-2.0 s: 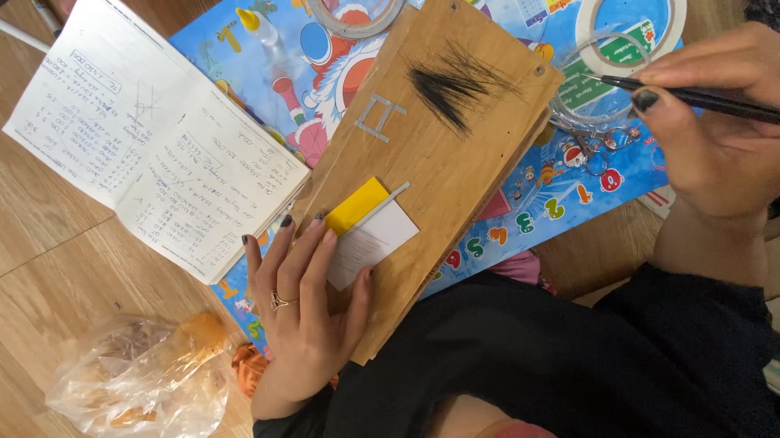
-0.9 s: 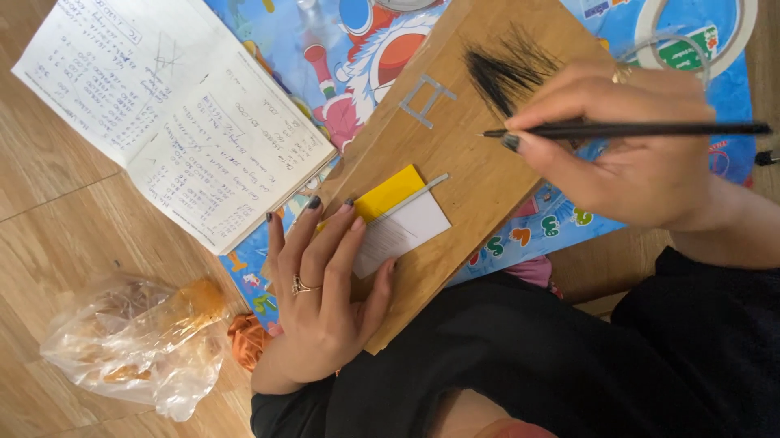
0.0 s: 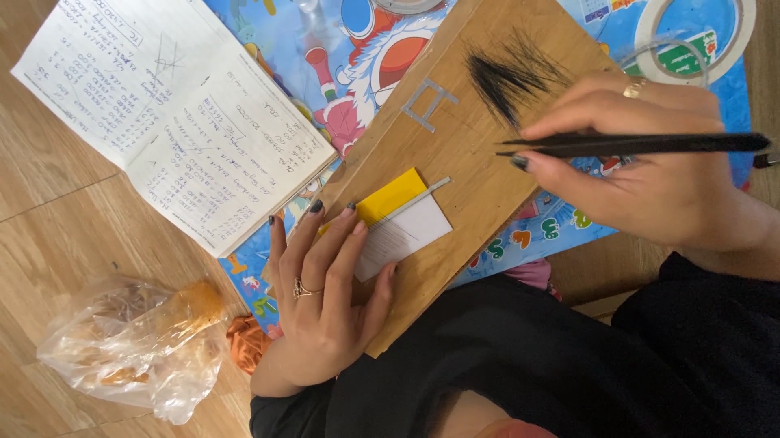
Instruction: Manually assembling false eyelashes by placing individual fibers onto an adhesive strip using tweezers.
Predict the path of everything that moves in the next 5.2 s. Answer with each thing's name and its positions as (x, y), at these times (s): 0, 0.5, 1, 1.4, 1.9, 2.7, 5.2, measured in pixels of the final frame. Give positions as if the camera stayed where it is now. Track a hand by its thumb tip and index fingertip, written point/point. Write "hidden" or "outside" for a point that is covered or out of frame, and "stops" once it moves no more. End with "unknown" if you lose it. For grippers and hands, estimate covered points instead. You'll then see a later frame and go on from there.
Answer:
black tweezers: (636, 144) (757, 97) (765, 83) outside (652, 93) (618, 118) hidden
left hand: (391, 259)/(361, 229) (389, 262)/(363, 229) (393, 262)/(367, 233) (394, 263)/(366, 234) (392, 260)/(366, 231) (392, 263)/(363, 234) (392, 278)/(352, 246)
right hand: (518, 156)/(526, 133) (647, 93)/(652, 77) (654, 81)/(654, 76) (678, 89)/(680, 74) (576, 109)/(520, 122) (532, 139)/(497, 122) unknown

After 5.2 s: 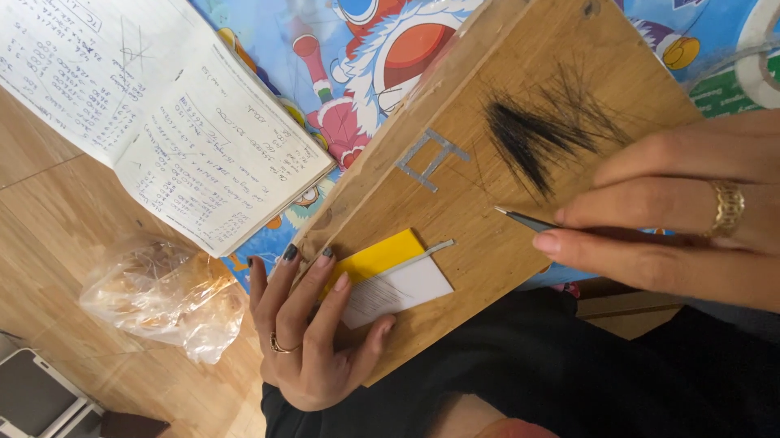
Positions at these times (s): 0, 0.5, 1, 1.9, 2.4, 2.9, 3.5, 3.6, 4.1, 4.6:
black tweezers: hidden hidden (585, 269) outside outside (638, 269) (587, 204) (585, 207) (594, 204) (715, 223)
left hand: (388, 316)/(344, 283) (393, 310)/(351, 277) (394, 307)/(355, 275) (399, 311)/(356, 279) (401, 320)/(361, 290) (401, 312)/(360, 282) (395, 309)/(361, 274) (396, 309)/(361, 275) (395, 307)/(358, 274) (396, 303)/(355, 268)

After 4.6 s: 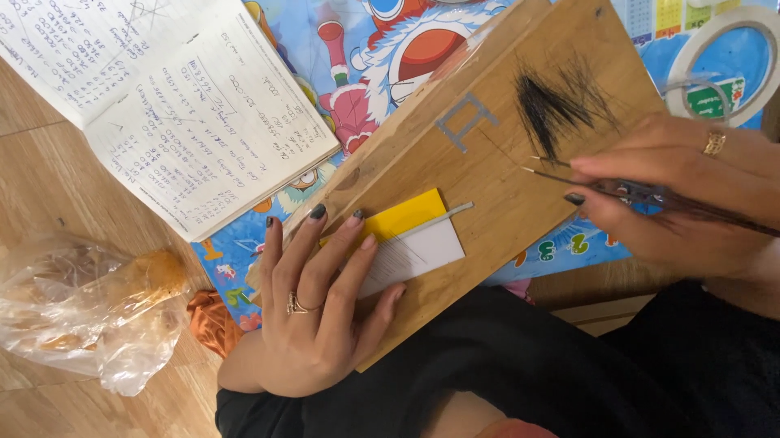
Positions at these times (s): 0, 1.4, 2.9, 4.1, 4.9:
black tweezers: (658, 198) (641, 236) (623, 243) (712, 269) (661, 225)
left hand: (399, 281)/(368, 243) (399, 279)/(369, 242) (400, 279)/(371, 243) (406, 296)/(366, 253) (404, 313)/(364, 272)
right hand: (568, 187)/(571, 161) (563, 207)/(576, 180) (552, 210)/(561, 185) (613, 227)/(608, 209) (565, 209)/(556, 208)

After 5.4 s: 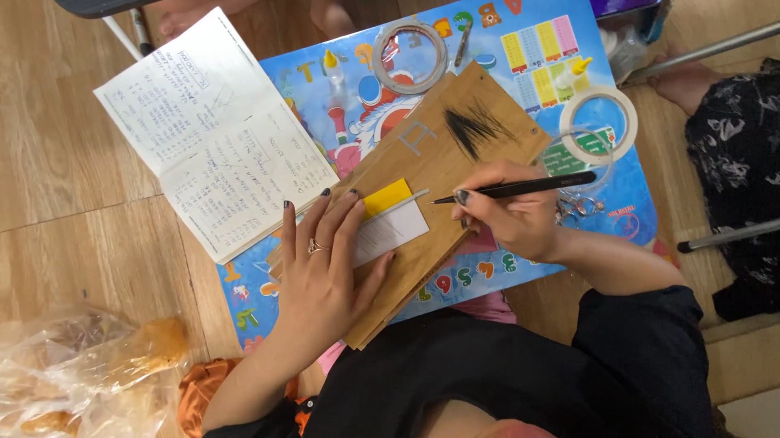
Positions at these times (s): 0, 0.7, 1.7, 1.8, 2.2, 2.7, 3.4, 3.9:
black tweezers: (518, 187) (511, 201) (501, 218) (496, 218) (476, 227) (471, 226) (480, 235) (492, 245)
left hand: (388, 251)/(361, 208) (392, 251)/(362, 203) (384, 237)/(348, 204) (383, 236)/(349, 204) (386, 234)/(358, 218) (386, 232)/(363, 213) stops
right hand: (468, 193)/(460, 192) (464, 209)/(455, 202) (456, 225)/(451, 217) (453, 227)/(449, 216) (444, 236)/(438, 219) (437, 236)/(432, 220) (446, 251)/(434, 230) (464, 266)/(439, 237)

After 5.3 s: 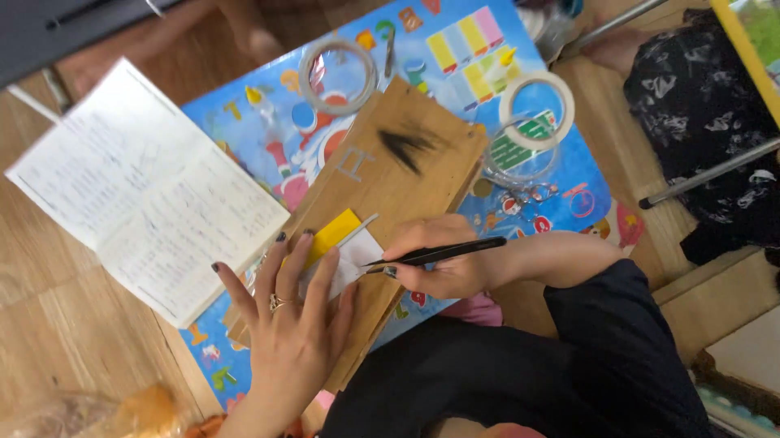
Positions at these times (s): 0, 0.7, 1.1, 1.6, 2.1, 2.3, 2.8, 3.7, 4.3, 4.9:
black tweezers: (436, 253) (435, 250) (440, 248) (438, 258) (443, 262) (442, 263) (429, 286) (549, 114) (544, 113) (534, 110)
left hand: (351, 282)/(335, 256) (355, 283)/(338, 246) (360, 285)/(305, 241) (323, 284)/(311, 317) (310, 287)/(327, 292) (316, 284)/(331, 277) (320, 268)/(333, 260) (332, 272)/(312, 242) stops
right hand: (394, 261)/(388, 258) (394, 263)/(386, 258) (398, 263)/(390, 259) (395, 266)/(389, 265) (397, 262)/(391, 261) (399, 268)/(388, 260) (430, 293)/(439, 287) (496, 120)/(498, 113) (480, 117)/(486, 110) (471, 114)/(473, 107)

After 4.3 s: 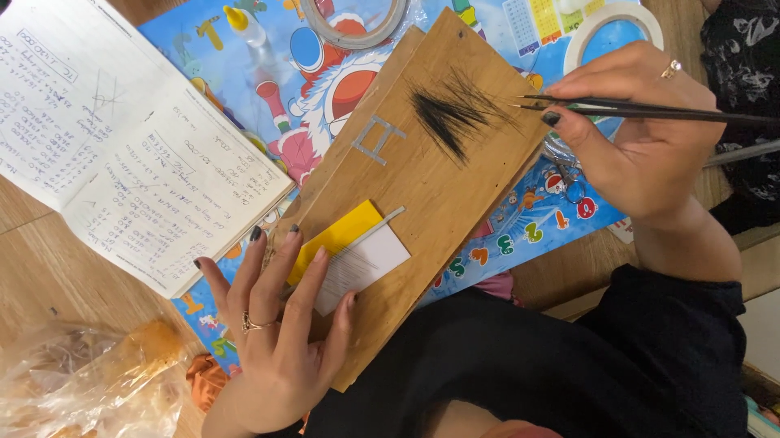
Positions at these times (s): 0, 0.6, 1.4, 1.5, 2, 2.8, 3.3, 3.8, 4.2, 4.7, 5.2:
black tweezers: (648, 111) (637, 108) (668, 89) (682, 102) outside outside (568, 434) (552, 415) (546, 414) (550, 423) (582, 342)
left hand: (345, 288)/(323, 259) (347, 289)/(324, 261) (346, 292)/(327, 263) (345, 298)/(330, 270) outside outside outside outside outside outside (269, 339)/(274, 387)
right hand: (553, 102)/(561, 91) (542, 99)/(546, 87) (575, 90)/(571, 78) (583, 100)/(577, 88) outside outside/(529, 435) outside/(489, 397) (487, 428)/(483, 387) (486, 422)/(489, 389) (486, 431)/(492, 391) (488, 335)/(516, 305)

